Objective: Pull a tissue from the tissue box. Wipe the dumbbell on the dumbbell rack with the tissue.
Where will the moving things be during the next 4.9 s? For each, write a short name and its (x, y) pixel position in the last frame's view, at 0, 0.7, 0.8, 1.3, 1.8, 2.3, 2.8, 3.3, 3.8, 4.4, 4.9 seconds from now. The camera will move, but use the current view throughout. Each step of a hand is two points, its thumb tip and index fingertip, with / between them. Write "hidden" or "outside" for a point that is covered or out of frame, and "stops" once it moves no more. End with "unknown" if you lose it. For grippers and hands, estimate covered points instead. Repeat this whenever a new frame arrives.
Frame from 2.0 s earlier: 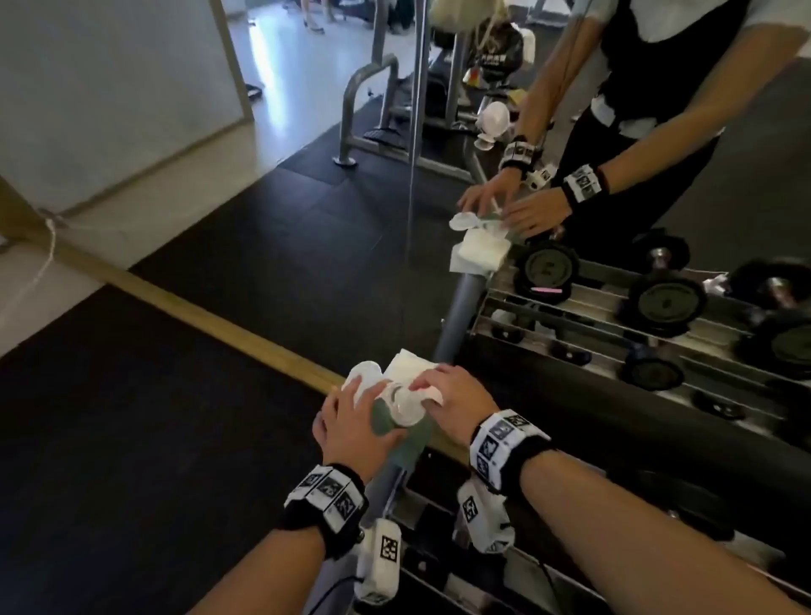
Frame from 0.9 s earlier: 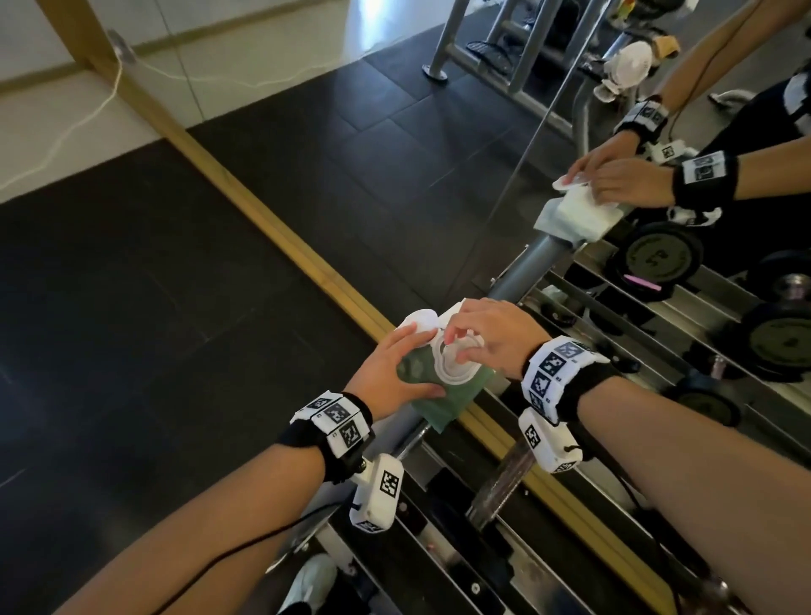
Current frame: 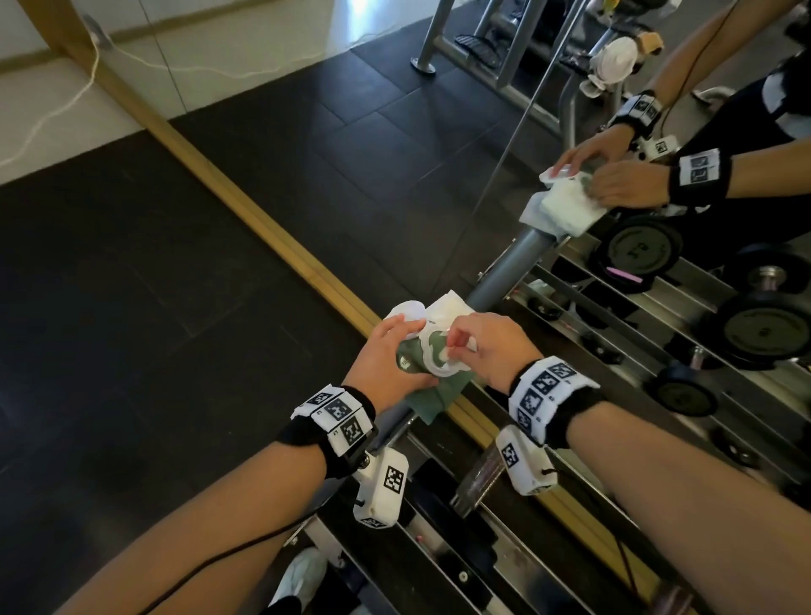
white tissue: (446, 354) (445, 353) (444, 354) (444, 354) (447, 354) (463, 355) (540, 359) (623, 512) (578, 508) (536, 524) (520, 409)
left hand: (433, 382)/(420, 324) (430, 372)/(422, 321) (431, 373)/(421, 322) (431, 376)/(421, 322) (441, 382)/(437, 324) (443, 382)/(438, 325) (448, 379)/(435, 311) (590, 449)/(607, 453) (556, 440)/(565, 414) (484, 497)/(482, 450) (449, 499)/(438, 457)
right hand: (447, 353)/(449, 349) (445, 343)/(449, 345) (447, 345)/(449, 345) (448, 355)/(446, 354) (458, 352)/(452, 353) (468, 336)/(470, 338) (575, 345)/(581, 346) (647, 463)/(639, 464) (593, 532)/(597, 515) (567, 507)/(544, 467) (551, 439)/(524, 406)

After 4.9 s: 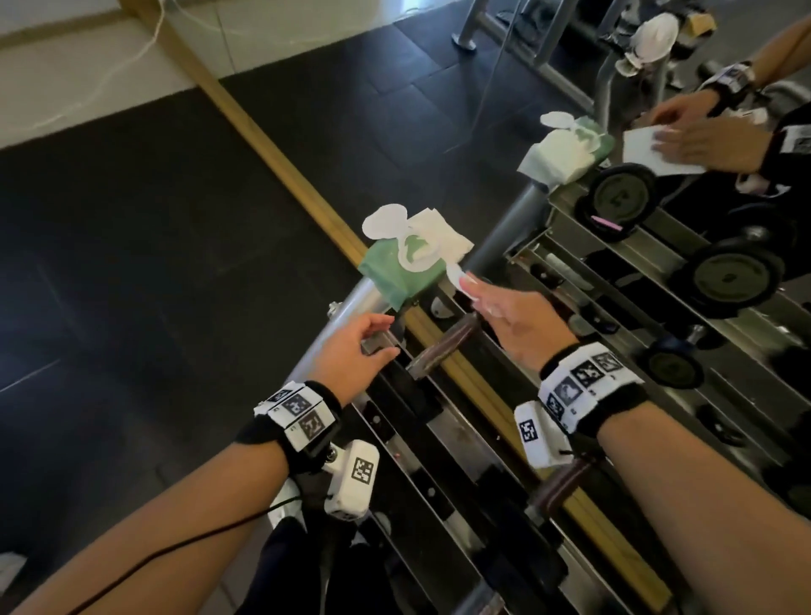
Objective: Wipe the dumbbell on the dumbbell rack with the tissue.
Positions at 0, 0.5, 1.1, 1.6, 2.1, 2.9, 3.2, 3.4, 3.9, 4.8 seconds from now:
white tissue: (459, 279) (467, 314) (461, 311) (448, 319) (459, 312) (450, 333) (449, 347) (473, 375) (499, 370) (459, 357)
left hand: (396, 351)/(393, 321) (403, 359)/(400, 337) (403, 365)/(398, 342) (405, 374)/(389, 341) (403, 372)/(391, 342) stops
right hand: (480, 303)/(464, 279) (449, 352)/(424, 326) (474, 339)/(456, 322) (458, 346)/(439, 330) (462, 351)/(449, 321) (442, 377)/(441, 341) (454, 375)/(437, 350) (494, 375)/(484, 349) (522, 377)/(533, 349) (476, 347)/(489, 326)

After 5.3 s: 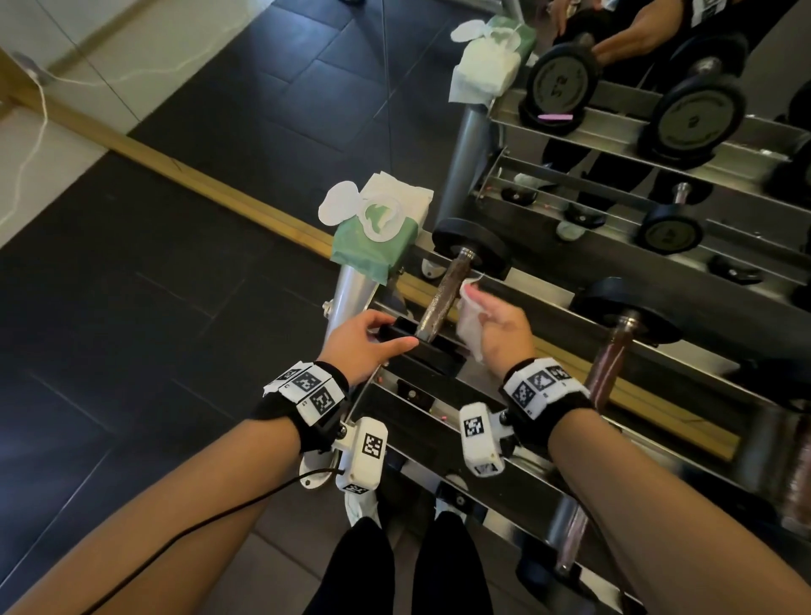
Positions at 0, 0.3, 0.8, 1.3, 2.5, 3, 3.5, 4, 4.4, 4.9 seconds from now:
white tissue: (469, 318) (455, 315) (473, 305) (458, 335) (470, 316) (457, 333) (452, 330) (455, 319) stops
right hand: (469, 308)/(460, 290) (451, 326)/(438, 294) (477, 301)/(479, 274) (453, 334)/(450, 303) (485, 329)/(476, 296) (469, 344)/(460, 300) (462, 340)/(456, 302) (465, 331)/(463, 292) (467, 319)/(465, 284) (467, 325)/(466, 287)

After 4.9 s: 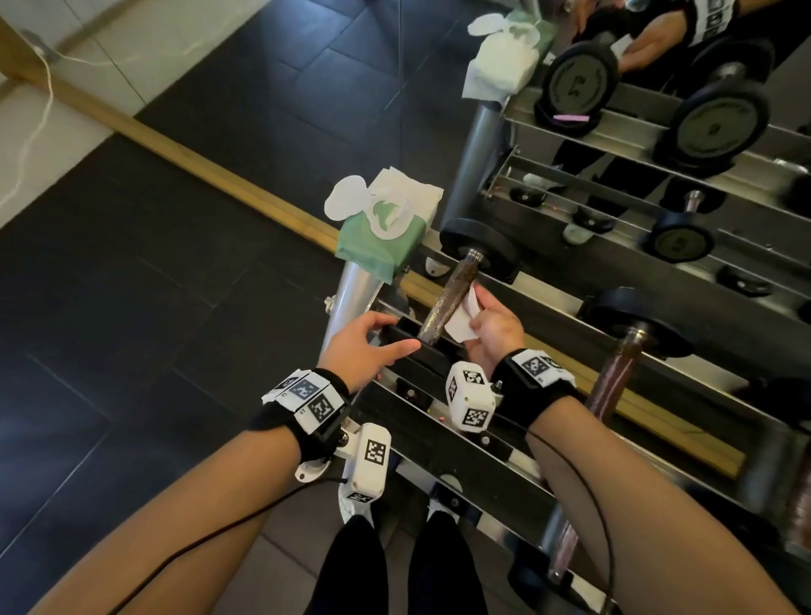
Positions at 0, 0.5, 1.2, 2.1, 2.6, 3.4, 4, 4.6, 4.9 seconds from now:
white tissue: (463, 318) (478, 320) (470, 310) (467, 316) (482, 316) (463, 331) (467, 329) (463, 325) (465, 339)
right hand: (472, 329)/(473, 290) (470, 311)/(479, 298) (475, 293)/(473, 280) (472, 296)/(466, 282) (488, 308)/(482, 293) (462, 311)/(453, 301) (468, 324)/(458, 311) (463, 319)/(465, 295) (459, 336)/(453, 317)

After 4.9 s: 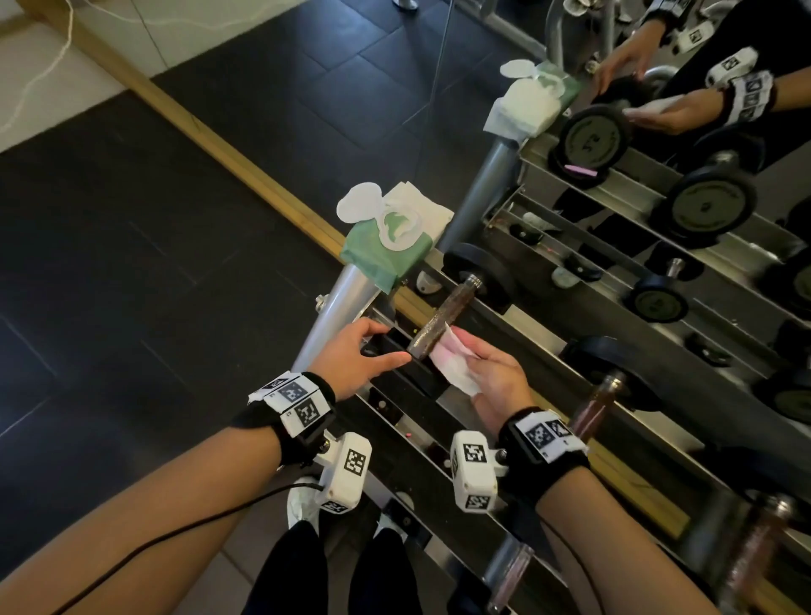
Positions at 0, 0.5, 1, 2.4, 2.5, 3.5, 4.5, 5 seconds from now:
white tissue: (455, 360) (431, 280) (414, 331) (430, 311) (426, 315) (427, 311) (425, 322) (430, 308)
right hand: (450, 357)/(446, 337) (440, 283)/(418, 280) (421, 325)/(412, 334) (445, 314)/(438, 311) (441, 320)/(429, 313) (435, 313)/(419, 316) (445, 321)/(420, 324) (447, 335)/(415, 330)

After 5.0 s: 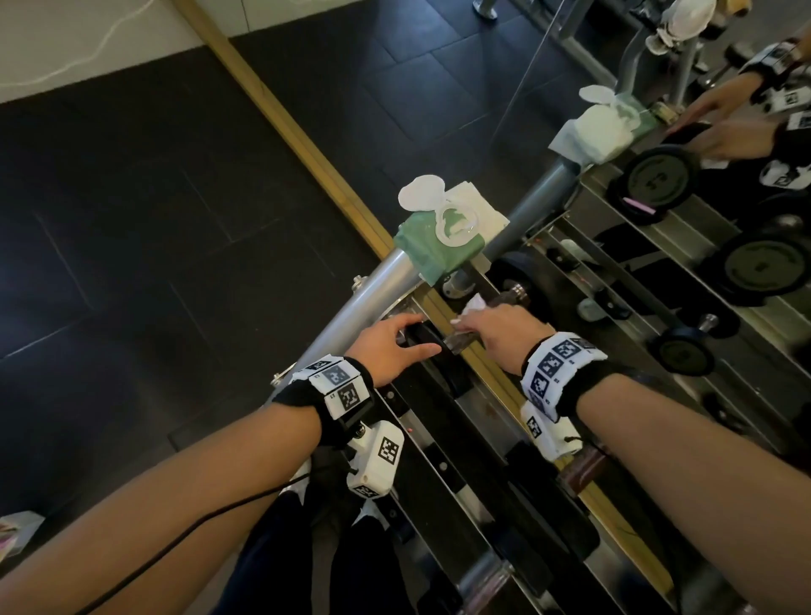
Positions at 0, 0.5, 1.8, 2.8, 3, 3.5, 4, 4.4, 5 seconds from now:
white tissue: (473, 307) (524, 351) (631, 488) (652, 471) (630, 453) (627, 505) (660, 500) (645, 470) (650, 493)
left hand: (436, 345)/(424, 311) (448, 336)/(448, 307) (575, 507)/(553, 448) (567, 499)/(547, 450) (568, 501)/(547, 453) (569, 500)/(553, 459) (577, 512)/(558, 464) (579, 513)/(562, 467) (607, 489)/(596, 429)
right hand: (485, 336)/(453, 326) (523, 331)/(505, 317) (642, 474)/(638, 440) (656, 483)/(649, 450) (606, 503)/(605, 439) (632, 511)/(616, 470) (665, 473)/(654, 460) (647, 467)/(638, 424) (658, 465)/(659, 436)

